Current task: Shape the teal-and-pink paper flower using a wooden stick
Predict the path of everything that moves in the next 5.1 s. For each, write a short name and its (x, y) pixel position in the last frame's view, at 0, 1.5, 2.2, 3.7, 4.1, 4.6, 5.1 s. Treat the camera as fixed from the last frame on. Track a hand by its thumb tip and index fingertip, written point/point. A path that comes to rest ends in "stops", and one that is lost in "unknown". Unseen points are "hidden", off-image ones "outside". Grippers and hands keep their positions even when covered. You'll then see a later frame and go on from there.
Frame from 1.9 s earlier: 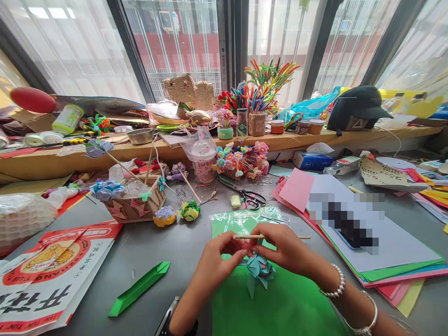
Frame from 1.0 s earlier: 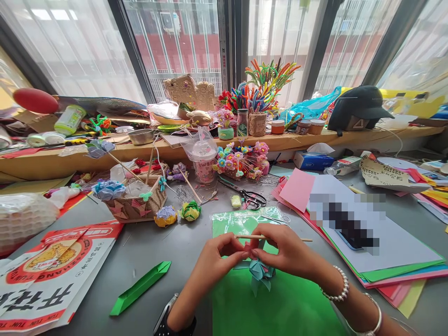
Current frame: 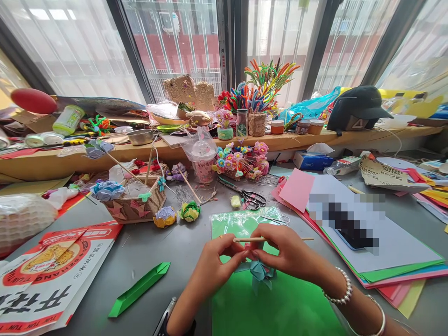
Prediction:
teal-and-pink paper flower: (259, 267) (258, 263) (259, 264) (251, 254) (247, 246) (247, 246) (244, 262)
wooden stick: (273, 239) (272, 242) (274, 245) (273, 247) (274, 258) (276, 254) (273, 249)
left hand: (249, 251)/(247, 258) (246, 252)/(248, 256) (247, 253)/(248, 261) (243, 251)/(248, 255) (240, 247)/(249, 243) (235, 245)/(240, 239) (242, 243)/(239, 248)
right hand: (253, 252)/(253, 252) (256, 249)/(255, 253) (256, 249)/(255, 254) (254, 248)/(254, 254) (256, 246)/(251, 249) (257, 244)/(253, 248) (253, 250)/(247, 244)

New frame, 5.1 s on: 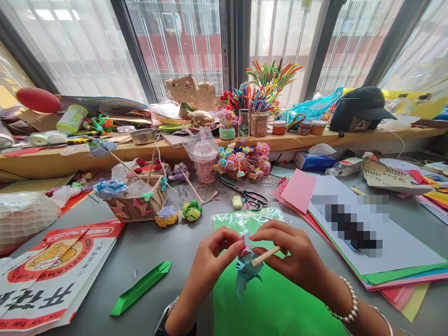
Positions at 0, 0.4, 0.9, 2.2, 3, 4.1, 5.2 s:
teal-and-pink paper flower: (246, 262) (245, 263) (247, 254) (247, 232) (249, 228) (251, 227) (254, 230)
wooden stick: (276, 249) (276, 263) (281, 267) (275, 231) (271, 234) (275, 233) (279, 227)
left hand: (245, 243)/(242, 248) (246, 246)/(247, 247) (241, 243)/(245, 251) (245, 259)/(255, 259) (257, 245)/(256, 260) (257, 246)/(255, 254) (260, 249)/(257, 254)
right hand: (256, 250)/(250, 244) (257, 253)/(251, 254) (259, 253)/(252, 255) (257, 235)/(257, 245) (261, 233)/(256, 239) (261, 233)/(260, 239) (260, 229)/(263, 240)

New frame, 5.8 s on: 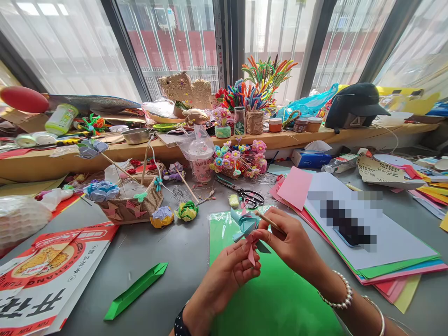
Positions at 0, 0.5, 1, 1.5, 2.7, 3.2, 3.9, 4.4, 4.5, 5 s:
teal-and-pink paper flower: (249, 230) (249, 230) (243, 230) (248, 229) (244, 239) (238, 235) (241, 239) (241, 238) stops
wooden stick: (273, 225) (275, 223) (294, 240) (277, 228) (268, 237) (268, 217) (276, 235) (276, 238) (277, 239) (271, 233)
left hand: (250, 241)/(255, 247) (252, 245)/(255, 252) (245, 246)/(251, 250) (249, 241)/(252, 250) (258, 256)/(244, 223) (248, 241)/(237, 225) (251, 245)/(241, 227) (251, 244)/(240, 227) (253, 245)/(242, 228) (250, 241)/(241, 227)
right hand: (254, 229)/(261, 239) (256, 226)/(260, 239) (266, 237)/(265, 236) (255, 232)/(258, 237) (247, 245)/(252, 253) (271, 216)/(258, 226) (251, 240)/(251, 243) (253, 240)/(246, 241) (252, 243)/(248, 244) (250, 235)/(244, 240)

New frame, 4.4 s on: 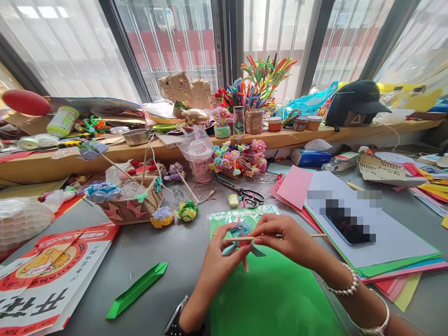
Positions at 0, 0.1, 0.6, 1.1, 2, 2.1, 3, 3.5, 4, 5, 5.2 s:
teal-and-pink paper flower: (240, 237) (241, 236) (240, 235) (238, 236) (239, 231) (239, 230) (240, 228) (242, 226) (241, 225) (237, 235) (237, 234)
left hand: (250, 243)/(240, 227) (252, 244)/(242, 227) (249, 241)/(240, 226) (247, 237)/(239, 232) (234, 237)/(239, 234) (236, 240)/(242, 234) (232, 244)/(244, 240) (235, 240)/(238, 237) (234, 239)/(240, 236) (246, 248)/(233, 213) (249, 251)/(237, 218)
right hand: (252, 239)/(246, 241) (252, 242)/(247, 243) (249, 235)/(244, 239) (248, 239)/(245, 246) (248, 237)/(240, 239) (249, 238)/(241, 240) (243, 242)/(248, 246) (248, 236)/(249, 239) (246, 236)/(246, 240) (246, 242)/(248, 247) (247, 243)/(247, 246)

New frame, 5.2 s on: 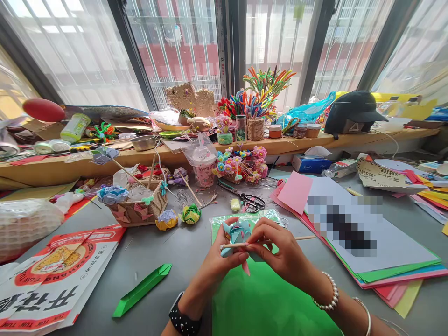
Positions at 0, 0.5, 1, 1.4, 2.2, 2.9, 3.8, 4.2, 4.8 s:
teal-and-pink paper flower: (239, 236) (239, 236) (239, 237) (239, 236) (243, 230) (244, 229) (246, 228) (245, 228) (239, 225)
wooden stick: (268, 242) (272, 245) (268, 241) (267, 241) (270, 235) (271, 234) (273, 233) (274, 233) (285, 226)
left hand: (250, 253)/(239, 221) (249, 250)/(237, 222) (251, 251)/(239, 224) (249, 254)/(239, 227) (247, 241)/(250, 253) (248, 244)/(247, 254) (249, 242)/(249, 260) (250, 245)/(248, 260) (241, 238)/(245, 246)
right hand: (248, 244)/(249, 247) (249, 244)/(250, 249) (250, 242)/(248, 247) (250, 242)/(247, 248) (256, 232)/(254, 237) (254, 232)/(253, 237) (254, 232)/(253, 237) (256, 232)/(253, 234) (269, 230)/(264, 223)

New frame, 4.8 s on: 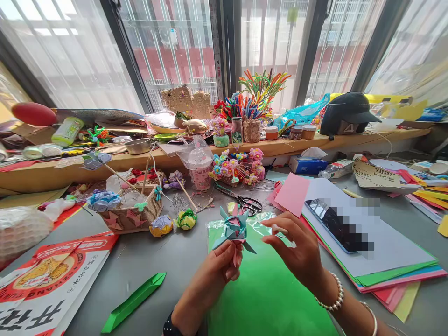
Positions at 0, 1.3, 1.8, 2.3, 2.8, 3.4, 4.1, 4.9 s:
teal-and-pink paper flower: (235, 231) (247, 237) (248, 238) (241, 240) (242, 234) (240, 235) (242, 237) (240, 241)
wooden stick: (281, 231) (267, 237) (267, 233) (269, 232) (270, 238) (271, 243) (273, 238) (267, 248)
left hand: (237, 244)/(241, 253) (249, 252)/(247, 267) (250, 251)/(250, 267) (233, 256)/(229, 273) (209, 243)/(229, 252) (247, 250)/(250, 253) (246, 250)/(248, 258) (233, 246)/(231, 268)
right hand: (265, 236)/(260, 229) (250, 238)/(251, 242) (252, 236)/(252, 243) (258, 241)/(251, 230) (261, 233)/(258, 241) (254, 241)/(250, 240) (256, 236)/(250, 238) (254, 244)/(250, 249)

